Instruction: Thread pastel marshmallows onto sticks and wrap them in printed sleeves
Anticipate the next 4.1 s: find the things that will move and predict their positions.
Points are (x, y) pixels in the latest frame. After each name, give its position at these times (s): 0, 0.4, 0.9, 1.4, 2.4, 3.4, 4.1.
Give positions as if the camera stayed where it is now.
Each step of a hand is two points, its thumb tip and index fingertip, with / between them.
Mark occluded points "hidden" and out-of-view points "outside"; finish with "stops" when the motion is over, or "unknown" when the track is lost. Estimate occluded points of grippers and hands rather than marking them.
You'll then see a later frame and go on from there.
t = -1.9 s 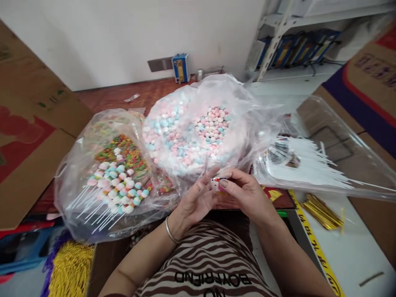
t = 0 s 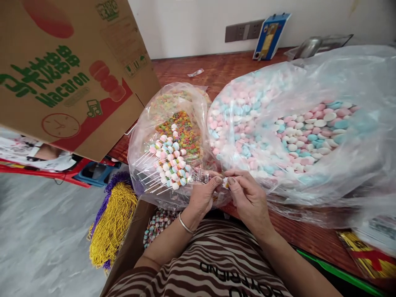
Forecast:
clear printed candy sleeve: (208, 177) (137, 184) (137, 177) (156, 174) (183, 172) (194, 165) (199, 164)
pastel marshmallow skewer: hidden hidden (175, 162) (195, 177) (220, 186) (212, 186) (217, 182)
left hand: (223, 176)/(218, 177) (143, 175)/(144, 182) (136, 170)/(140, 181) (158, 162)/(159, 174) (195, 167)/(188, 173) (201, 157)/(200, 161) (207, 158)/(212, 166)
right hand: (230, 179)/(224, 191) (170, 169)/(168, 170) (176, 172)/(170, 173) (217, 188)/(210, 187) (246, 198)/(241, 198) (229, 203)/(225, 202) (228, 199)/(224, 199)

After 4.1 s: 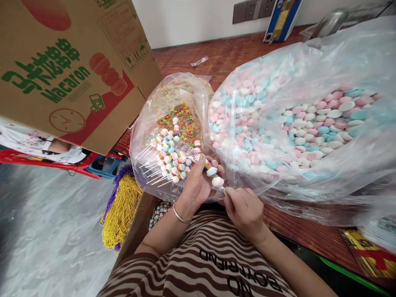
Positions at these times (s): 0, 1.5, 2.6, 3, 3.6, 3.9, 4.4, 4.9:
clear printed candy sleeve: (197, 158) (199, 153) (204, 159) (203, 158) (193, 147) (198, 152) stops
left hand: (205, 152)/(210, 161) (213, 152)/(217, 157) (212, 151)/(216, 160) (211, 150)/(216, 158) (201, 148)/(205, 155) (205, 147)/(211, 161) (205, 147)/(206, 146) (206, 149)/(213, 158)
right hand: (226, 194)/(221, 193) (227, 193)/(223, 199) (226, 189)/(223, 186) (231, 191)/(227, 190) (230, 189)/(226, 198) (226, 194)/(221, 190) (230, 191)/(225, 185) (233, 187)/(229, 197)

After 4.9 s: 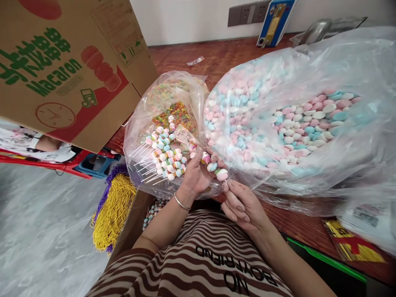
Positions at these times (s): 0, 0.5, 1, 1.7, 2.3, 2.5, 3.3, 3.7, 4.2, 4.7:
clear printed candy sleeve: (193, 146) (197, 144) (209, 146) (195, 143) (199, 146) (203, 146) (206, 142) (214, 143) (209, 143) (208, 143)
pastel marshmallow skewer: (216, 170) (220, 171) (216, 173) (217, 172) (216, 172) (217, 173) (223, 169) stops
left hand: (202, 145)/(208, 155) (218, 153)/(214, 153) (212, 146)/(221, 159) (205, 138)/(209, 140) (207, 141)/(213, 146) (214, 147)/(218, 148) (212, 148)/(222, 157) (206, 139)/(216, 135) (213, 138)/(220, 139) (215, 141)/(221, 141)
right hand: (227, 182)/(223, 191) (226, 184)/(224, 190) (221, 184)/(217, 194) (222, 186)/(219, 187) (225, 183)/(221, 192) (225, 186)/(221, 195) (233, 179)/(229, 187) (232, 178)/(225, 186) (230, 183)/(226, 183) (229, 182)/(225, 180)

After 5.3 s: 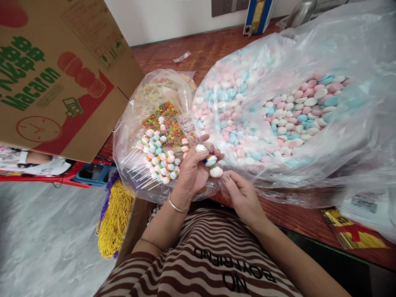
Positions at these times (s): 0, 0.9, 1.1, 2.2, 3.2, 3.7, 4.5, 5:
clear printed candy sleeve: (194, 139) (194, 141) (193, 141) (203, 138) (195, 144) (199, 140) (204, 142) (199, 140)
left hand: (210, 151)/(206, 136) (209, 148)/(207, 146) (209, 147)/(207, 147) (215, 153)/(219, 155) (202, 140)/(206, 137) (221, 155)/(214, 142) (222, 159)/(215, 139) (221, 153)/(215, 142)
right hand: (221, 176)/(217, 185) (221, 183)/(217, 196) (220, 182)/(221, 193) (223, 177)/(221, 189) (220, 178)/(218, 185) (222, 176)/(221, 174) stops

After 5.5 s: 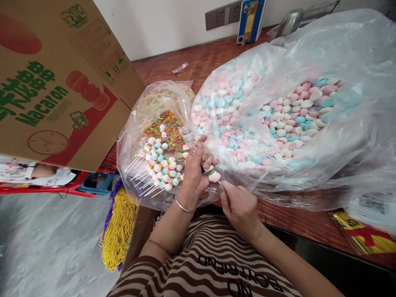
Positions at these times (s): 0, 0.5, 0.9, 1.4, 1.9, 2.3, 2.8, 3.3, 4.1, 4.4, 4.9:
clear printed candy sleeve: (195, 148) (197, 154) (202, 150) (201, 154) (203, 153) (215, 153) (225, 151) (203, 151) (196, 152) (201, 150) (199, 153)
pastel marshmallow skewer: (210, 171) (210, 172) (214, 166) (215, 169) (215, 169) (217, 177) (220, 165) (213, 164) (209, 171) (211, 166) (210, 167)
left hand: (203, 140)/(206, 137) (200, 142)/(203, 138) (203, 152)/(214, 149) (205, 146)/(211, 154) (209, 152)/(209, 156) (217, 158)/(216, 162) (226, 170)/(223, 154) (221, 165)/(214, 158) (200, 140)/(205, 140) (210, 145)/(215, 148) (203, 145)/(212, 148)
right hand: (222, 190)/(217, 182) (220, 189)/(216, 183) (224, 181)/(222, 188) (227, 180)/(224, 190) (225, 180)/(220, 188) (224, 174)/(223, 178) (227, 171)/(225, 178) (226, 186)/(221, 179) (222, 187)/(218, 197) (219, 183)/(218, 191) (223, 177)/(223, 188)

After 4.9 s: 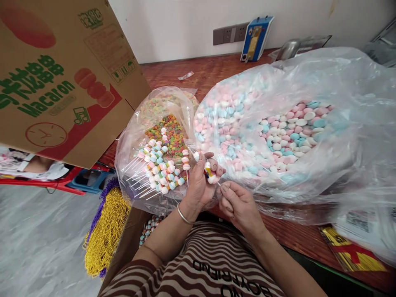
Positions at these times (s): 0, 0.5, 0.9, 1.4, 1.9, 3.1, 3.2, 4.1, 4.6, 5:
clear printed candy sleeve: (199, 159) (196, 155) (200, 154) (202, 158) (208, 155) (206, 157) (209, 154) (216, 156) stops
pastel marshmallow skewer: (209, 173) (212, 172) (210, 178) (213, 172) (214, 169) (214, 169) (217, 168) stops
left hand: (204, 152)/(212, 155) (204, 150)/(206, 145) (209, 147)/(211, 149) (215, 152)/(209, 153) (221, 164)/(219, 161) (218, 159)/(220, 162) (225, 167)/(227, 166) (215, 174)/(218, 170) (217, 181)/(220, 182) (221, 174)/(213, 169)
right hand: (221, 185)/(220, 195) (225, 182)/(220, 192) (213, 194)/(209, 206) (220, 187)/(220, 184) (219, 181)/(216, 185) (222, 187)/(220, 196) (226, 185)/(223, 191) (226, 187)/(222, 192) (226, 187)/(223, 195) (225, 191)/(220, 184)

